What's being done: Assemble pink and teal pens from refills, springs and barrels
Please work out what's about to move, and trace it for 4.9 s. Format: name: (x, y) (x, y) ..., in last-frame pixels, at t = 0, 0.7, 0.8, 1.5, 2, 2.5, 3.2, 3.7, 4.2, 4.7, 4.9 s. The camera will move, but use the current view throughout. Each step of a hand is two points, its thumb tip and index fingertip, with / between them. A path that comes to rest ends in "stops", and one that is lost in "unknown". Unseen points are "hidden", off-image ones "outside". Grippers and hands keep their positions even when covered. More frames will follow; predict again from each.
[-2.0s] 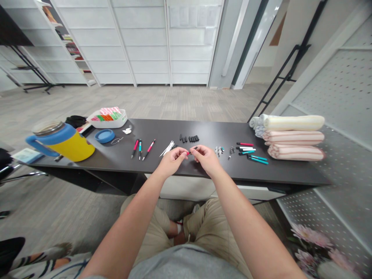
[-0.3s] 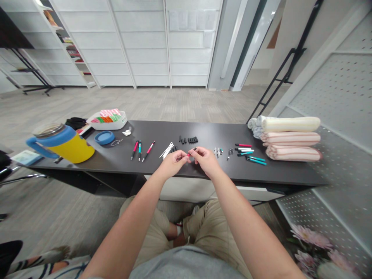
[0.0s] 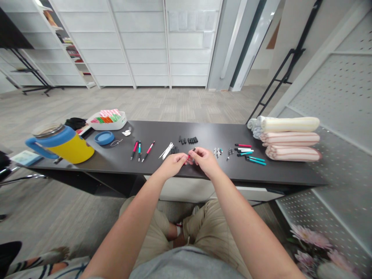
pink pen barrel: (187, 160) (185, 165) (184, 166) (177, 163) (178, 163) (177, 163) (181, 157) (185, 157) stops
black pen grip: hidden hidden hidden hidden hidden (198, 140) (197, 146) stops
left hand: (189, 157)/(191, 162) (190, 159)/(190, 165) (191, 160)/(188, 165) (182, 151)/(183, 156) (182, 151)/(183, 156) (182, 151)/(182, 156) (186, 154)/(185, 156) (189, 158)/(188, 160) stops
right hand: (190, 152)/(193, 158) (189, 152)/(195, 158) (189, 152)/(195, 158) (196, 143)/(196, 139) (194, 142)/(197, 137) (196, 142)/(197, 141) (200, 146)/(199, 147) (202, 146)/(201, 146) (202, 145)/(198, 145) (203, 145)/(201, 143) (202, 146)/(202, 146)

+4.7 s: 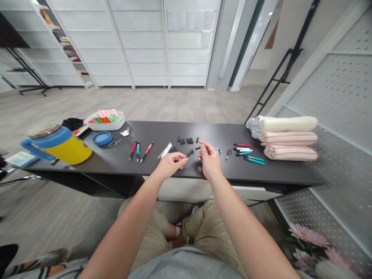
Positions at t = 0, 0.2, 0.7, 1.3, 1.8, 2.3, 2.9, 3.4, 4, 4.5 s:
black pen grip: (198, 148) (196, 149) (196, 147) (195, 148) (192, 149) (190, 149) (190, 149) (192, 151) stops
right hand: (202, 145)/(199, 143) (200, 146)/(200, 146) (197, 148)/(198, 145) (196, 148)/(199, 143) (192, 150)/(192, 144) (188, 153)/(189, 143) (188, 153)/(189, 143) (199, 148)/(202, 142) (196, 149)/(200, 142) (194, 150)/(199, 141)

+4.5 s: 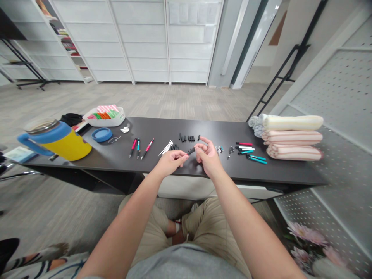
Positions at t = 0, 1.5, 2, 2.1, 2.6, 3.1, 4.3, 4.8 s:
pink pen barrel: (185, 156) (188, 164) (188, 165) (188, 165) (189, 164) stops
black pen grip: (192, 151) (196, 163) (196, 165) (196, 165) (197, 163) (201, 163) (200, 160) (201, 163)
left hand: (189, 157)/(188, 159) (191, 167)/(190, 169) (191, 168)/(189, 170) (191, 168)/(189, 170) (193, 167)/(191, 167) stops
right hand: (196, 148)/(201, 139) (201, 164)/(205, 146) (201, 166)/(202, 148) (201, 167)/(202, 149) (199, 167)/(196, 161) (200, 165)/(200, 164) (201, 163)/(200, 161) (199, 165)/(199, 164)

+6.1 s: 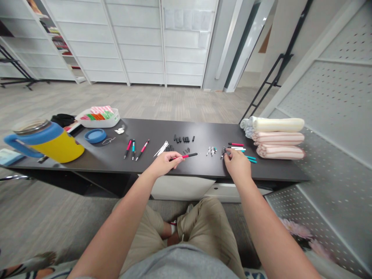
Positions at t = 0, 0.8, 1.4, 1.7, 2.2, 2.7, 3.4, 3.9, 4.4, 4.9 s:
pink pen barrel: (184, 157) (183, 157) (184, 158) (184, 158) (185, 160) (186, 159) (184, 158) (187, 157) (171, 160) (153, 165)
black pen grip: (193, 154) (192, 154) (194, 157) (194, 157) (194, 160) (194, 160) (193, 159) (196, 157) (176, 167) (160, 171)
silver pen tip: hidden (226, 156) (200, 156) (202, 156) (199, 160) (199, 160) (198, 159) (201, 157) (179, 171) (164, 175)
left hand: (182, 159)/(183, 162) (182, 158)/(183, 161) (184, 160)/(184, 163) (183, 160)/(183, 162) (184, 162)/(183, 164) (183, 159)/(185, 161) (182, 159)/(181, 158) (180, 157)/(178, 153) (159, 142)/(164, 148) (145, 148)/(146, 153)
right hand: (227, 155)/(227, 150) (228, 156)/(228, 158) (201, 158)/(200, 156) (203, 159)/(202, 157) (199, 162)/(198, 161) (200, 157)/(200, 164) (199, 157)/(200, 165) (202, 155)/(201, 162) (198, 157)/(197, 164) (197, 159)/(197, 166)

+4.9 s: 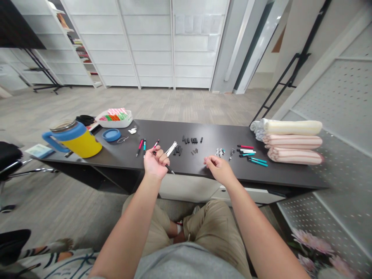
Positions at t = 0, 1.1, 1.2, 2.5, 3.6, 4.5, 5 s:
pink pen barrel: (164, 163) (159, 141) (161, 140) hidden (155, 148) stops
black pen grip: (170, 169) hidden hidden hidden (150, 156) stops
silver pen tip: (173, 173) hidden hidden hidden (148, 160) stops
left hand: (156, 147)/(157, 151) (163, 141)/(163, 140) (163, 141)/(163, 141) (164, 143)/(164, 145) (171, 150)/(173, 149) (172, 150)/(172, 148) (169, 150)/(171, 149)
right hand: (206, 159)/(206, 166) (206, 159)/(205, 166) (206, 159)/(205, 166) (206, 159)/(206, 166) (205, 160)/(206, 167) (254, 160)/(255, 158) (261, 166)/(262, 166)

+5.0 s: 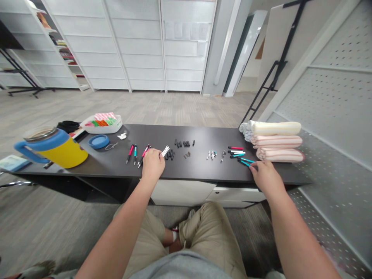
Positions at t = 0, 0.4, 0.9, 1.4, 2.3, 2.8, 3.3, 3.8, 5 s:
teal pen barrel: (247, 164) (243, 162) (196, 165) (182, 157) (186, 158) (184, 154) (183, 151) (184, 154) (179, 152)
white pen refill: hidden hidden (165, 150) (171, 146) (190, 165) (189, 161) (192, 161) (196, 159) (225, 159)
left hand: (161, 155)/(162, 154) (160, 155)/(161, 157) (159, 154)/(160, 156) (164, 152)/(166, 150) (185, 164)/(186, 166) (183, 162)/(184, 162) (178, 157)/(182, 155) (179, 158)/(180, 154) (176, 156)/(179, 153)
right hand: (251, 167)/(252, 166) (245, 166)/(246, 165) (200, 169)/(199, 168) (185, 160)/(186, 159) (191, 158)/(190, 155) (188, 164)/(188, 159) (197, 154)/(192, 158) (197, 153)/(193, 157) (221, 161)/(222, 160)

